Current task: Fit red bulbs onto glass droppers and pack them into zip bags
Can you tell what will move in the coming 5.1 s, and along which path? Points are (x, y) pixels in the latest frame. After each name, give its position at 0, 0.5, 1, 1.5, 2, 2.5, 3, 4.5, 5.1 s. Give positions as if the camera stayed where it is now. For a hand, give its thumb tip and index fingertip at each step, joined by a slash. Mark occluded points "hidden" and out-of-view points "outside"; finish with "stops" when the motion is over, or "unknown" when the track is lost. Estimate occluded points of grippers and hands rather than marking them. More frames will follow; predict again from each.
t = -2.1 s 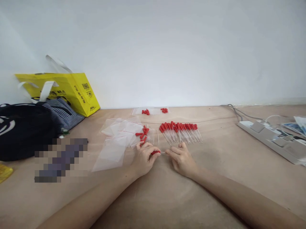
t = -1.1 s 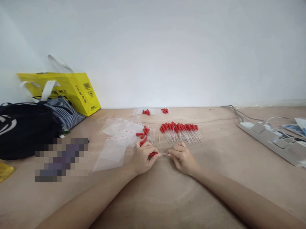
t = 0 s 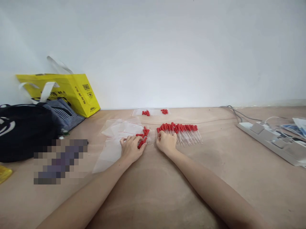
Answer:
red rubber bulb: (140, 145) (140, 145) (142, 142) (153, 148) (153, 149) (154, 153) (153, 153) (153, 153) (160, 130)
glass dropper tube: hidden (155, 137) (165, 137) (165, 148) (164, 149) (163, 152) (163, 153) (164, 153) (164, 139)
left hand: (146, 143)/(143, 142) (144, 144)/(142, 142) (142, 143)/(145, 141) (154, 150)/(155, 149) (154, 149)/(156, 150) (155, 152)/(156, 155) (155, 153)/(156, 156) (158, 154)/(157, 155) (145, 142)/(143, 137)
right hand: (160, 137)/(160, 137) (157, 138)/(159, 140) (169, 139)/(167, 139) (176, 152)/(165, 148) (170, 153)/(164, 150) (175, 153)/(166, 151) (174, 154)/(165, 152) (166, 155)/(164, 156) (167, 136)/(165, 134)

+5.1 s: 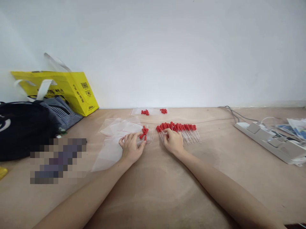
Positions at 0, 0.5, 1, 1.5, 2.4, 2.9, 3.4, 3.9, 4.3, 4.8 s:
red rubber bulb: hidden hidden hidden (142, 145) (143, 147) (153, 147) (153, 149) (154, 154) (156, 157) (154, 156)
glass dropper tube: hidden hidden hidden (154, 136) (164, 151) (164, 149) (163, 149) (163, 153) (164, 156) (164, 155)
left hand: (144, 141)/(143, 136) (143, 142)/(142, 138) (148, 123)/(149, 127) (150, 130)/(151, 130) (146, 150)/(143, 147) (154, 149)/(156, 151) (157, 152)/(157, 151) (156, 154)/(157, 156) (158, 157)/(159, 160) (159, 157)/(157, 158)
right hand: (166, 135)/(164, 133) (160, 135)/(160, 135) (156, 134)/(158, 136) (156, 135)/(158, 137) (171, 153)/(174, 152) (168, 149)/(170, 150) (168, 150)/(164, 152) (171, 153)/(166, 155) (168, 155)/(166, 159) (167, 155)/(165, 158)

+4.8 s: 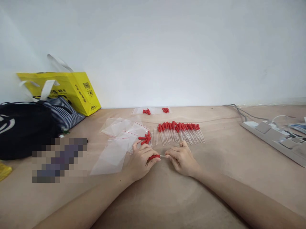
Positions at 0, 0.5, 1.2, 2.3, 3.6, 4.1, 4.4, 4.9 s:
red rubber bulb: (155, 156) (155, 154) (176, 128) hidden hidden hidden hidden hidden
glass dropper tube: (165, 156) (164, 154) (181, 136) hidden hidden hidden hidden hidden
red rubber bulb: hidden hidden hidden (148, 140) (155, 149) (155, 146) (155, 148) (154, 151)
glass dropper tube: hidden hidden hidden (160, 137) (169, 147) (167, 146) (167, 146) (165, 151)
left hand: (160, 158)/(158, 159) (158, 155)/(157, 158) (149, 145)/(148, 138) (147, 143)/(150, 137) (155, 151)/(158, 143) (155, 150)/(159, 143) (157, 149)/(159, 148) (156, 151)/(158, 152)
right hand: (168, 156)/(166, 159) (167, 155)/(165, 156) (180, 137)/(178, 135) (163, 135)/(164, 138) (177, 149)/(171, 148) (175, 151)/(168, 148) (174, 151)/(167, 149) (175, 154)/(166, 153)

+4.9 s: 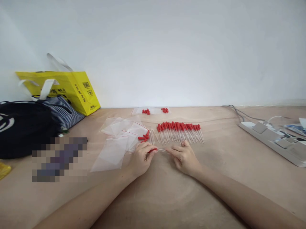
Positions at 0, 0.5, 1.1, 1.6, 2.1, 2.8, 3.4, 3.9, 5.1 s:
red rubber bulb: (153, 150) (156, 155) (155, 154) (155, 155) (156, 133) (155, 128) stops
glass dropper tube: (164, 151) (165, 154) (165, 154) (165, 155) (165, 141) (156, 136) (157, 136) stops
red rubber bulb: hidden hidden hidden hidden hidden (141, 141) (141, 140) (151, 145) (155, 154)
glass dropper tube: hidden hidden hidden hidden hidden hidden (153, 136) (171, 146) (164, 154)
left hand: (156, 150)/(158, 151) (158, 155)/(159, 158) (159, 156)/(159, 157) (159, 156)/(158, 159) (144, 141)/(145, 139) (144, 143)/(143, 143) (140, 140)/(143, 140) (150, 146)/(152, 145) (157, 154)/(158, 157)
right hand: (174, 153)/(166, 152) (176, 156)/(168, 156) (170, 153)/(166, 155) (168, 154)/(164, 156) (169, 144)/(166, 145) (157, 136)/(156, 137) (154, 135)/(157, 136) (178, 151)/(172, 150) (174, 155)/(168, 158)

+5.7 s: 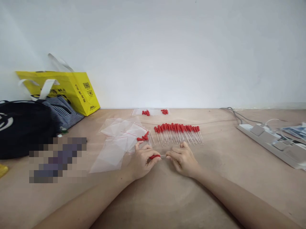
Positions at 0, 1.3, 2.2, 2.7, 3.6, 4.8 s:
red rubber bulb: (155, 156) (157, 135) (153, 130) stops
glass dropper tube: (165, 156) (165, 141) hidden hidden (156, 138) (156, 138)
red rubber bulb: hidden (141, 139) (139, 140) (139, 139) (153, 146) (156, 150)
glass dropper tube: (151, 141) (151, 141) (148, 142) (151, 143) (170, 150) (168, 154)
left hand: (159, 157)/(160, 159) (143, 141)/(144, 138) (140, 141)/(142, 140) (139, 141)/(142, 139) (154, 149)/(156, 146) (156, 151)/(159, 152)
right hand: (170, 156)/(166, 158) (167, 145)/(163, 141) (149, 142)/(152, 142) (153, 142)/(156, 142) (175, 153)/(171, 154) (172, 156)/(167, 157)

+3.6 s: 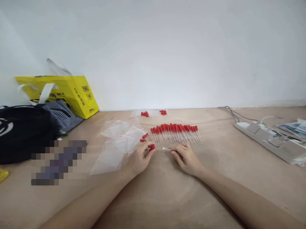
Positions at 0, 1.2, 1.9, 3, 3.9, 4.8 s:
red rubber bulb: (153, 147) (155, 150) (154, 157) (155, 158) (154, 154) (153, 130)
glass dropper tube: (168, 149) (165, 153) (164, 157) (166, 157) (165, 154) (156, 138)
left hand: (153, 150)/(155, 147) (155, 152)/(158, 152) (158, 157)/(160, 159) (160, 159)/(161, 160) (158, 157)/(159, 152) (143, 143)/(145, 142)
right hand: (173, 153)/(170, 154) (171, 156)/(167, 157) (173, 159)/(166, 159) (169, 158)/(166, 161) (170, 157)/(166, 156) (157, 137)/(157, 136)

